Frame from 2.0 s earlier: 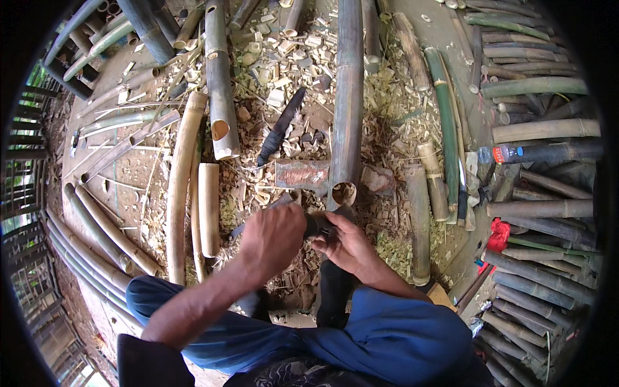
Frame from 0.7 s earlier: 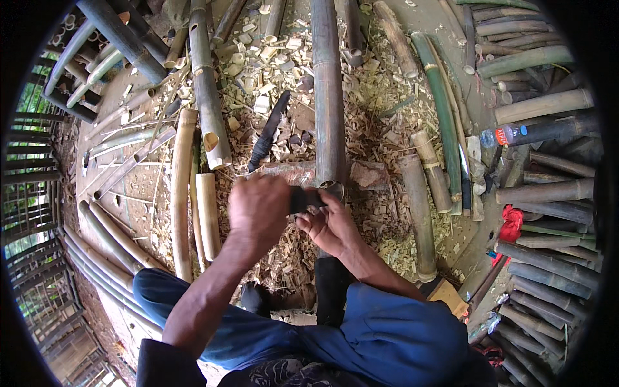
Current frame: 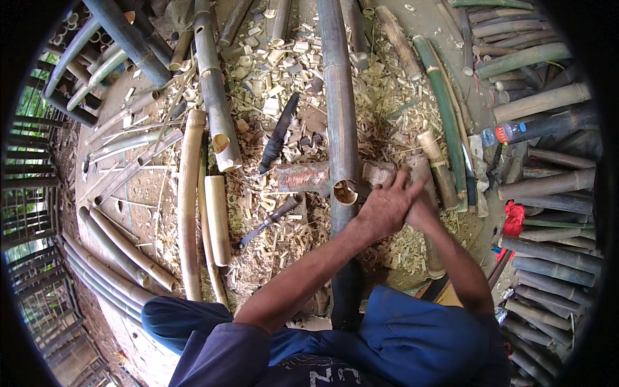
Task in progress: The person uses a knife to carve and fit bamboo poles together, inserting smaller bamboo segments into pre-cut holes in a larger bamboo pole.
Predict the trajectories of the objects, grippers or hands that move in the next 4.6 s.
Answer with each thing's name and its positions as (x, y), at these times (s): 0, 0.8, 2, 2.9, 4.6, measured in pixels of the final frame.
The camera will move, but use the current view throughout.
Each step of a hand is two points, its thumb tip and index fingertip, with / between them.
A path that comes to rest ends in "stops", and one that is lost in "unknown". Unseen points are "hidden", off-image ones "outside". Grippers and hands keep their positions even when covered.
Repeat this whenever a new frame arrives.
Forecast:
broad carving knife with black-wrapped handle: (366, 191) (368, 257) (364, 204) (395, 219) (395, 240)
metal chisel: (272, 219) (272, 219) (272, 219) (257, 229) (403, 202)
thick bamboo mallet: (428, 221) (428, 221) (428, 221) (428, 221) (436, 250)
left hand: (394, 214)/(424, 175) (362, 251)/(391, 233) (403, 214)/(400, 154) (288, 211)/(280, 197) (399, 209)/(393, 194)
right hand: (397, 200)/(399, 189) (351, 244)/(351, 231) (395, 210)/(387, 195) (388, 234)/(399, 224) (414, 284)/(423, 258)

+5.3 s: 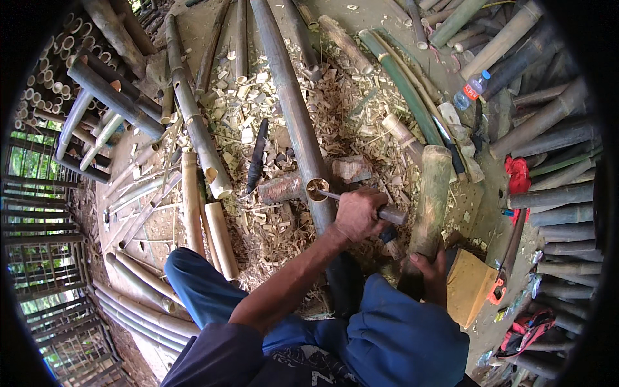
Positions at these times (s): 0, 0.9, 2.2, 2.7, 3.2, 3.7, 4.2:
metal chisel: (366, 206) (358, 195) (272, 172) (259, 188) (268, 195) (277, 202) (285, 209)
thick bamboo mallet: (428, 215) (455, 178) (290, 146) (162, 188) (166, 211) (183, 220) (182, 214)
left hand: (383, 220)/(382, 203) (369, 203)/(370, 186) (286, 144)/(290, 148) (259, 165)/(269, 159) (287, 173)/(292, 165) (310, 180)/(301, 167) (312, 197)/(305, 192)
right hand: (415, 256)/(426, 230) (417, 248)/(458, 201) (404, 202)/(435, 126) (306, 191)/(234, 123) (287, 203)/(212, 179) (340, 202)/(264, 171) (334, 201)/(262, 153)

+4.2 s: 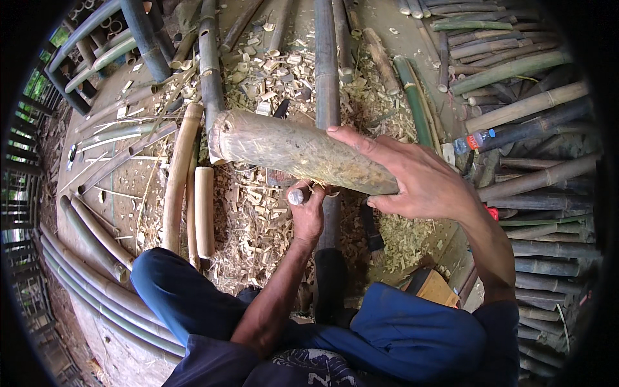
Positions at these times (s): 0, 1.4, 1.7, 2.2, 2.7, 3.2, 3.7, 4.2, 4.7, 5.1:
metal chisel: (303, 194) (252, 155) (258, 207) (257, 201) stops
thick bamboo mallet: (314, 157) (467, 158) (433, 210) (415, 212) (415, 212) (415, 212) (415, 212) (415, 212) (402, 209) (432, 167)
short bamboo segment with shaved end: (427, 161) (427, 161) (427, 161) (427, 172) (393, 168) (364, 188) (331, 182) (316, 185) (362, 184) (370, 189)
left hand: (320, 191)/(313, 185) (259, 148)/(263, 148) (245, 190)/(239, 190) (329, 195)/(330, 186) (381, 184)/(388, 148) (350, 209)/(372, 178) (330, 204)/(343, 169) (258, 144)/(265, 130) (360, 221)/(373, 169) (358, 214)/(356, 180)
right hand: (378, 199)/(337, 130) (415, 213)/(433, 176) (408, 225)/(421, 209) (420, 189)/(427, 182) (356, 209)/(359, 178) (341, 200)/(343, 169) (346, 165)/(347, 139) (341, 167)/(340, 159) (401, 238)/(414, 222) (415, 238)/(441, 198)

